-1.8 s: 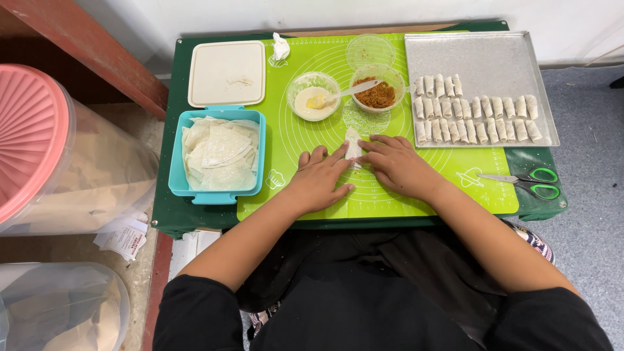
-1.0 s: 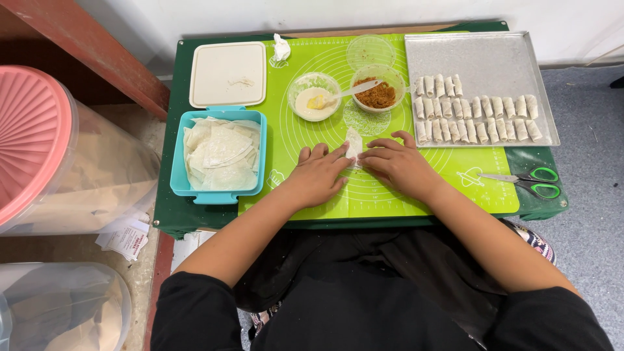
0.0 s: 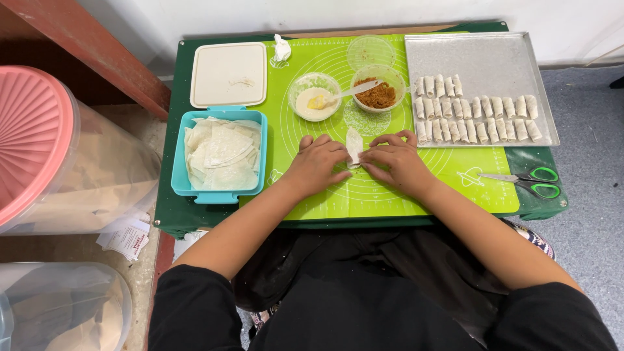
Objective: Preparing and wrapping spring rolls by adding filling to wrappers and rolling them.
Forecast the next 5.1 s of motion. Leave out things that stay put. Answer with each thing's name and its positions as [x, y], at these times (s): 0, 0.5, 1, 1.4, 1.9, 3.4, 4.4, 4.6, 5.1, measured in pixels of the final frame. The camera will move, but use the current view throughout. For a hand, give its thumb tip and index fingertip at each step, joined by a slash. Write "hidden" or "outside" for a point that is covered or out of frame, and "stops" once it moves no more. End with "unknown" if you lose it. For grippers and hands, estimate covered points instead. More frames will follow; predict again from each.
left hand: [347, 173]/[347, 161] [345, 168]/[345, 164] [348, 165]/[346, 162] [348, 164]/[346, 162] [347, 161]/[345, 160] [347, 163]/[345, 163] [349, 158]/[345, 157] stops

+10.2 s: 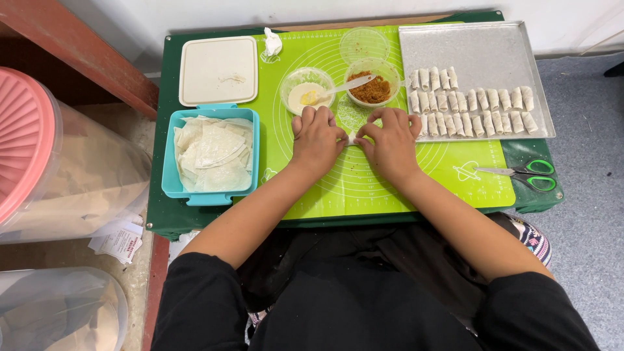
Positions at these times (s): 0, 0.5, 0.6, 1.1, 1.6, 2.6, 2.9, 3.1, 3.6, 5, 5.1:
white spring roll: [352, 139] [353, 138] [352, 138] [354, 141] [354, 139] [352, 139] [353, 138] [352, 136] [352, 136] [369, 123] [372, 120]
left hand: [342, 143]/[340, 141] [346, 142]/[344, 140] [346, 145]/[344, 140] [344, 145]/[343, 140] [345, 142]/[345, 142] [340, 144]/[346, 134] [342, 141]/[341, 138] [343, 139]/[340, 140] [341, 136]/[342, 136] [362, 132]/[361, 123] [365, 129]/[364, 122]
right hand: [357, 141]/[363, 138] [360, 141]/[362, 140] [361, 141]/[362, 139] [360, 142]/[363, 138] [360, 138]/[363, 138] [358, 140]/[360, 137] [359, 136]/[360, 133] [360, 136]/[359, 135] [358, 140]/[359, 134] [369, 134]/[371, 117] [372, 130]/[372, 115]

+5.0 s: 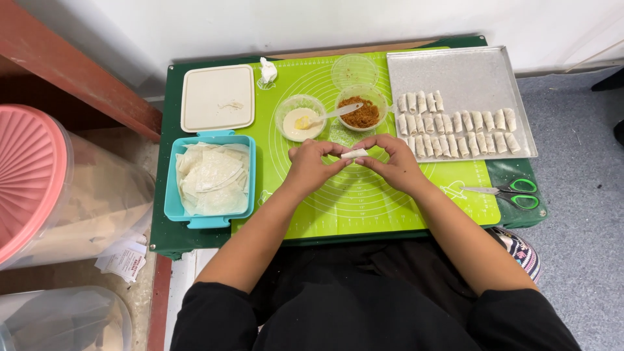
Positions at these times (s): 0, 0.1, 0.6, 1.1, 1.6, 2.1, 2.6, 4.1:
white spring roll: [354, 154] [356, 152] [390, 129] [450, 94] [450, 98] stops
left hand: [349, 160]/[348, 152] [351, 158]/[351, 151] [359, 155]/[356, 143] [349, 153]/[351, 148] [346, 152]/[350, 150] [321, 143]/[330, 142] [264, 149]/[276, 146] [199, 155]/[193, 145]
right hand: [355, 162]/[357, 146] [358, 158]/[358, 144] [393, 131]/[395, 119] [453, 94]/[456, 86] [452, 96]/[452, 91] [457, 87]/[461, 83] [360, 185]/[343, 191] [355, 153]/[353, 151]

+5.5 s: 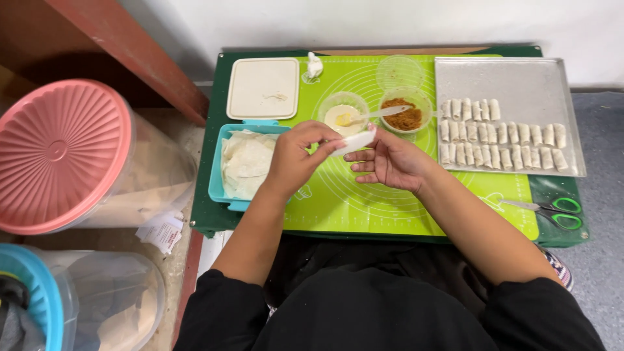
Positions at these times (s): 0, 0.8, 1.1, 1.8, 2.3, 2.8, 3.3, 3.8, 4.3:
triangular spring roll wrapper: [355, 142] [391, 149] [386, 173] stops
translucent pastry brush: [373, 115] [373, 115] [373, 115] [373, 115] [373, 99] stops
small clear plastic spoon: [429, 114] [429, 114] [429, 114] [429, 116] [421, 107] [425, 108] [415, 112] [414, 113] [410, 122]
left hand: [340, 142]/[342, 140] [379, 149]/[374, 142] [354, 150]/[347, 140] [381, 134]/[379, 130] [381, 126]/[383, 118] [383, 132]/[382, 121] [386, 140]/[387, 129] stops
right hand: [372, 127]/[351, 146] [407, 144]/[415, 121] [401, 165]/[404, 136] [435, 114]/[448, 108] [429, 107]/[426, 103] [436, 107]/[435, 108] [425, 108]/[424, 111] [425, 111]/[423, 112] [420, 118]/[421, 121]

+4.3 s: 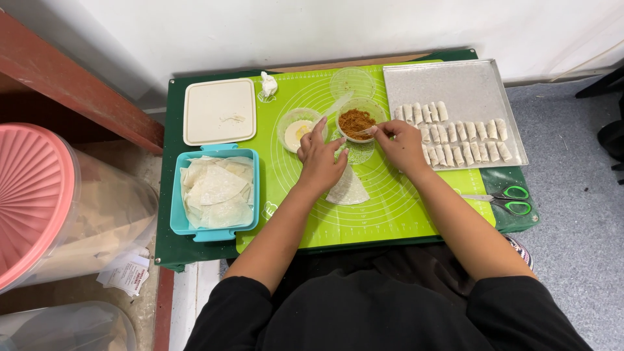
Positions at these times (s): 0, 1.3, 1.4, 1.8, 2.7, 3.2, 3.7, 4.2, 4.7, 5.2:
small clear plastic spoon: [368, 131] [376, 128] [377, 127] [378, 127] [377, 129] [379, 125] [365, 168] [361, 176] stops
left hand: [344, 151]/[345, 142] [345, 170]/[344, 166] [345, 168]/[344, 166] [342, 164]/[340, 164] [342, 162]/[340, 162] [335, 158]/[333, 154] [333, 199]/[328, 190] [332, 195]/[328, 192] stops
right hand: [374, 128]/[376, 130] [387, 125]/[386, 129] [387, 125]/[386, 128] [388, 125]/[388, 127] [388, 128]/[386, 131] [395, 123]/[393, 127] [382, 165]/[380, 168] [375, 174]/[374, 174] stops

